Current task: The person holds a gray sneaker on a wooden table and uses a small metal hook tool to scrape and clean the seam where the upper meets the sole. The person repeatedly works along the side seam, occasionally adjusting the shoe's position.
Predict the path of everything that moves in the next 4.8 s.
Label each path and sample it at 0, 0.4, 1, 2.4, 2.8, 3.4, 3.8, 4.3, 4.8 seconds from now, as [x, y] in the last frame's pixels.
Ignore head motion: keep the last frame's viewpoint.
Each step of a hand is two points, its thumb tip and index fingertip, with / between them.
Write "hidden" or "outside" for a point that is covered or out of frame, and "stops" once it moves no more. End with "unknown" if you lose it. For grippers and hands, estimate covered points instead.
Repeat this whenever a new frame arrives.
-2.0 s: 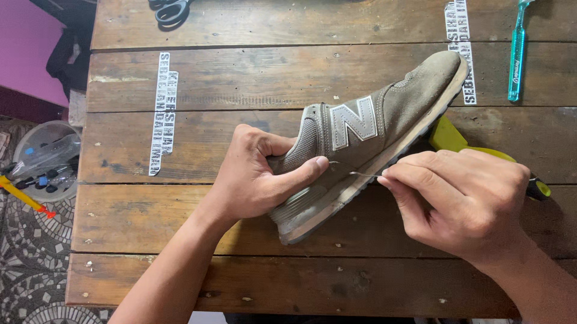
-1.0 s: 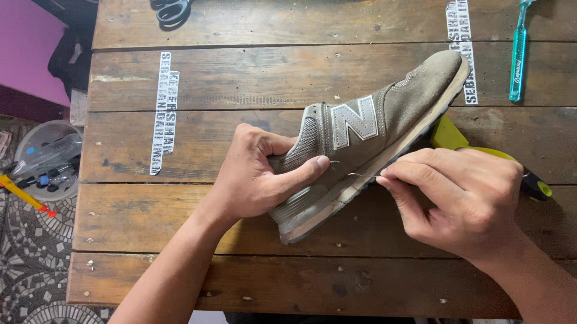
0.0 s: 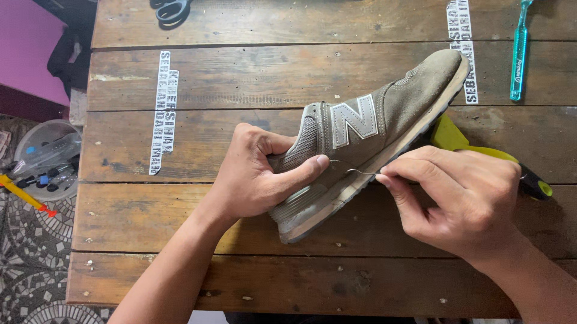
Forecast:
right hand: [385, 166]/[390, 173] [386, 167]/[390, 174] [387, 167]/[391, 173] [393, 166]/[397, 173] [397, 164]/[399, 171] [389, 171]/[394, 180] [385, 175]/[392, 181] stops

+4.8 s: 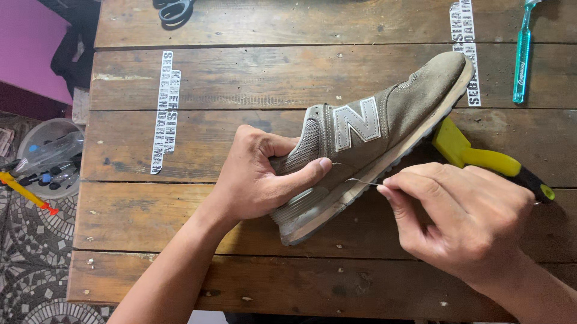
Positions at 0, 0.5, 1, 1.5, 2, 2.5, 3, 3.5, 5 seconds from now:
gray sneaker: [372, 145] [373, 144] [372, 146] [372, 145] [373, 146] [373, 146] [373, 146] [391, 102] [282, 74]
thin metal hook tool: [378, 184] [377, 183] [376, 184] [381, 180] [378, 184] [387, 178] [401, 174] [444, 167] [559, 136]
left hand: [328, 161]/[273, 175] [328, 161]/[273, 175] [328, 162]/[275, 177] [328, 161]/[270, 173] [328, 162]/[272, 175] [329, 162]/[269, 172] [329, 163]/[275, 174] [339, 174]/[289, 183] [261, 113]/[203, 163]
right hand: [388, 180]/[392, 186] [388, 177]/[392, 183] [384, 179]/[391, 184] [391, 175]/[394, 179] [385, 174]/[391, 180] [396, 166]/[403, 180] [415, 163]/[415, 174] [458, 166]/[458, 166] [531, 130]/[533, 119]

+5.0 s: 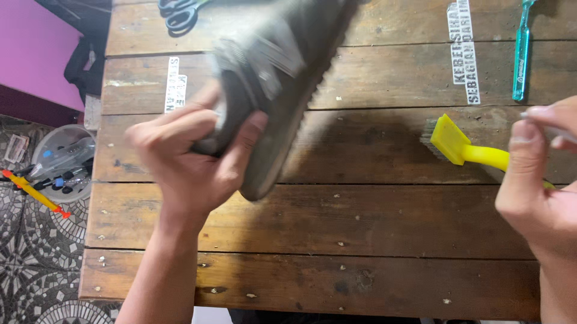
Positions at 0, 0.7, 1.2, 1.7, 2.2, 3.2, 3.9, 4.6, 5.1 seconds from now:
gray sneaker: [281, 76] [357, 149] [366, 148] [365, 147] [366, 147] [366, 147] [367, 147] [373, 144] [372, 145]
thin metal hook tool: [554, 131] [387, 182] [380, 177] [380, 178] [381, 176] [379, 177] [379, 182] [400, 195] [510, 131]
left hand: [262, 114]/[208, 162] [312, 153]/[254, 167] [327, 161]/[276, 170] [328, 156]/[268, 170] [329, 157]/[269, 169] [328, 158]/[267, 168] [328, 158]/[271, 171] stops
right hand: [526, 126]/[528, 116] [403, 181]/[393, 176] [393, 173]/[387, 174] [397, 172]/[385, 175] [395, 169]/[387, 175] [396, 168]/[385, 175] [415, 175]/[381, 179] [418, 201]/[384, 194] [401, 137]/[413, 198]

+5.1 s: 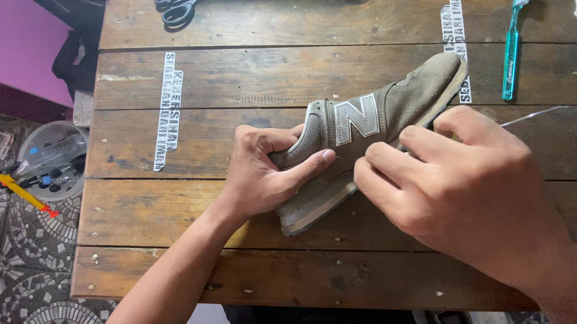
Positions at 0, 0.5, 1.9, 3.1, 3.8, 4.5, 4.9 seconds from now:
gray sneaker: [371, 140] [370, 139] [368, 136] [369, 134] [364, 129] [367, 136] [364, 131]
thin metal hook tool: [505, 125] [524, 146] [509, 141] [515, 128] [472, 125] [490, 118] [470, 112]
right hand: [400, 131]/[411, 191] [381, 139]/[414, 199] [368, 141]/[405, 203] [407, 153]/[413, 191] [363, 150]/[392, 192] [370, 141]/[407, 190] [367, 143]/[392, 183]

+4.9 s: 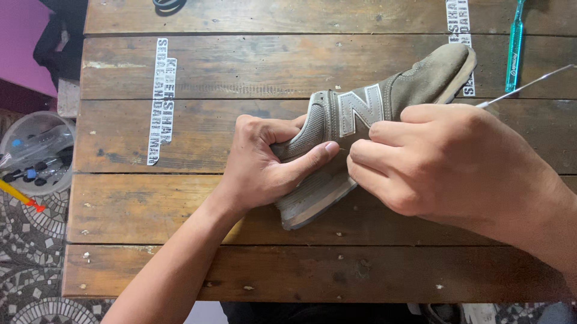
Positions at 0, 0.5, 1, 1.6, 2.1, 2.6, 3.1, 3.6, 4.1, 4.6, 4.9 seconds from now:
thin metal hook tool: [483, 105] [504, 105] [516, 105] [500, 116] [474, 130] [469, 134] [469, 122] [479, 114] [479, 122] [497, 131] [517, 118]
right hand: [374, 136]/[398, 178] [386, 128]/[416, 182] [393, 129]/[419, 179] [394, 136]/[414, 187] [358, 156]/[384, 190] [360, 158]/[386, 200] [359, 151]/[380, 190] [359, 141]/[389, 184] [367, 149]/[393, 187] [391, 144]/[410, 192] [400, 145]/[414, 185]

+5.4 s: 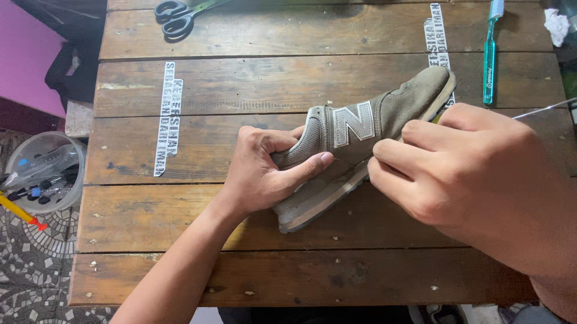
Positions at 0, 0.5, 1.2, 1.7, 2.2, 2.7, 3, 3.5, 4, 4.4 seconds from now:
gray sneaker: [364, 141] [362, 140] [362, 140] [359, 137] [357, 133] [359, 128] [358, 137] stops
thin metal hook tool: [517, 118] [479, 127] [487, 131] [467, 123] [460, 116] [465, 109] [471, 128] [465, 114] [470, 119] [483, 129]
left hand: [329, 154]/[267, 161] [327, 154]/[268, 164] [326, 154]/[277, 169] stops
right hand: [398, 128]/[418, 182] [378, 145]/[401, 191] [364, 152]/[395, 194] [352, 146]/[391, 190] [355, 138]/[387, 185] [356, 133]/[387, 178] [369, 142]/[394, 190] [364, 134]/[394, 184] [376, 143]/[401, 198] [384, 140]/[403, 194]

